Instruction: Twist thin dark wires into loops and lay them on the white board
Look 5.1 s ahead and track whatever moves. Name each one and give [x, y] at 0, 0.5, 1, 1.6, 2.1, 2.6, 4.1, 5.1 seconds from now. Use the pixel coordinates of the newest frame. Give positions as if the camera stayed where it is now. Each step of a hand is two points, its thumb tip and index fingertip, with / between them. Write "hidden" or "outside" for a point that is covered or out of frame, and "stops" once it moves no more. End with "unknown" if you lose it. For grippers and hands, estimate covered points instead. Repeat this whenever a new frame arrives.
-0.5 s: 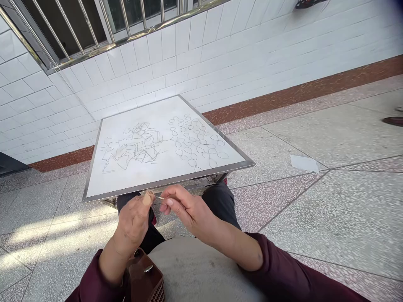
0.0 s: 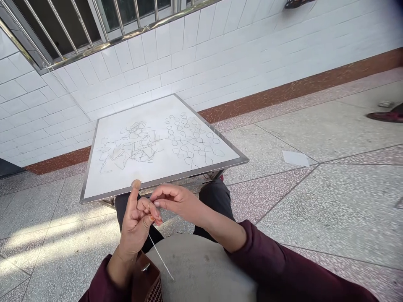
thin dark wire: [155, 243] [144, 226] [152, 210] [156, 201] [151, 202] [147, 200] [148, 202] [151, 203]
left hand: [152, 215]/[137, 183] [152, 208]/[138, 184] [152, 209]/[139, 186] [148, 205]/[135, 185] [143, 206]/[133, 188] [141, 201]/[130, 187] [138, 199]/[126, 186] [145, 200]/[134, 185]
right hand: [154, 201]/[151, 202] [158, 199]/[151, 202] [158, 199]/[149, 203] [162, 190]/[160, 196] [157, 205]/[160, 211] [155, 202]/[153, 207] [154, 207]/[150, 207] [159, 203]/[147, 202]

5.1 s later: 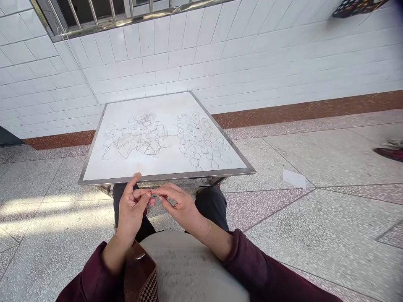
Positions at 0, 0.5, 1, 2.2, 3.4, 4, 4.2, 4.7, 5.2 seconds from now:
thin dark wire: [154, 195] [155, 193] [155, 194] [158, 197] [162, 205] stops
left hand: [149, 191]/[139, 175] [153, 192]/[142, 176] [151, 191]/[142, 177] [154, 194]/[149, 184] [164, 205]/[153, 186] [161, 204]/[152, 186] stops
right hand: [163, 196]/[151, 193] [163, 195]/[155, 195] [161, 196]/[155, 193] [160, 193]/[161, 199] [163, 205]/[163, 204] [162, 207]/[165, 207] [160, 207]/[166, 207] [160, 209]/[164, 210] [164, 200]/[167, 203]

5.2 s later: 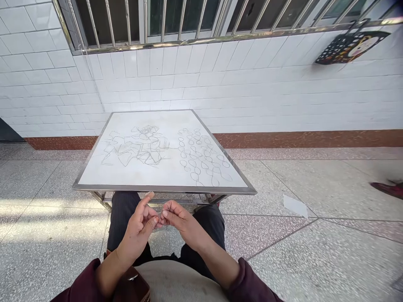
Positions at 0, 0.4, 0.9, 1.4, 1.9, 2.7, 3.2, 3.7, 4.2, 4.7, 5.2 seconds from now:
left hand: [157, 215]/[152, 193] [158, 218]/[145, 191] [159, 220]/[147, 193] [157, 217]/[148, 193] [157, 220]/[150, 194] [153, 213]/[148, 196] [153, 213]/[148, 198] [154, 214]/[151, 202] [158, 220]/[152, 205] [160, 224]/[154, 205] [161, 223]/[155, 203]
right hand: [162, 209]/[164, 213] [163, 212]/[165, 214] [166, 207]/[167, 211] [166, 206]/[167, 210] [164, 208]/[166, 211] [163, 207]/[162, 210] [163, 207]/[161, 210] [165, 205]/[162, 207] [159, 212]/[158, 216] [159, 216]/[154, 215] [159, 214]/[158, 220]

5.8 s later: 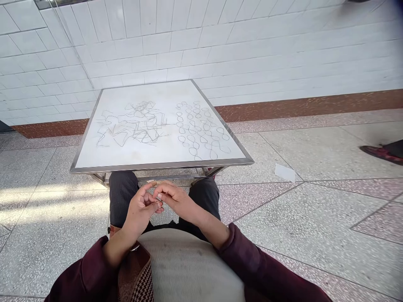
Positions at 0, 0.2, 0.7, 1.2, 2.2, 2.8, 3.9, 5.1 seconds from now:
thin dark wire: [159, 200] [163, 200] [164, 201] [158, 199] [157, 195] [159, 196] [167, 166] [161, 181]
left hand: [163, 201]/[156, 183] [162, 201]/[149, 180] [164, 201]/[153, 180] [161, 200]/[151, 180] [156, 194]/[148, 179] [159, 197]/[153, 181] [165, 165]/[156, 156] [159, 175]/[153, 167]
right hand: [156, 193]/[155, 199] [166, 204]/[151, 197] [169, 197]/[155, 199] [157, 195]/[153, 195] [161, 190]/[159, 194] [159, 190]/[158, 193] [171, 165]/[171, 168] [164, 178]/[163, 183]

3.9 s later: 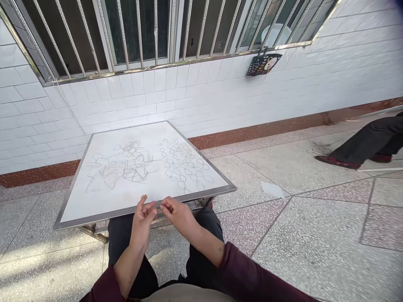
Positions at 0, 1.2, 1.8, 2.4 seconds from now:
thin dark wire: [158, 207] [154, 227] stops
left hand: [156, 208]/[146, 197] [150, 222]/[145, 212] stops
right hand: [162, 207]/[162, 209] [156, 224]/[157, 230] [159, 225]/[156, 226] [157, 235]/[154, 224]

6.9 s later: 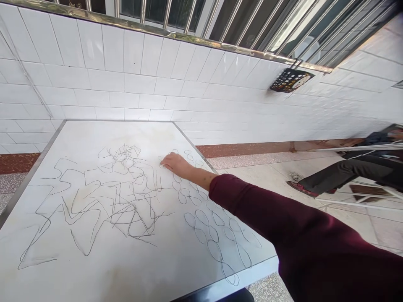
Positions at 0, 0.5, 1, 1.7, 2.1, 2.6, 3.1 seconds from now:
thin dark zigzag wire: [85, 231] [85, 231] [85, 231] [85, 231] [81, 232] [79, 242] [76, 241]

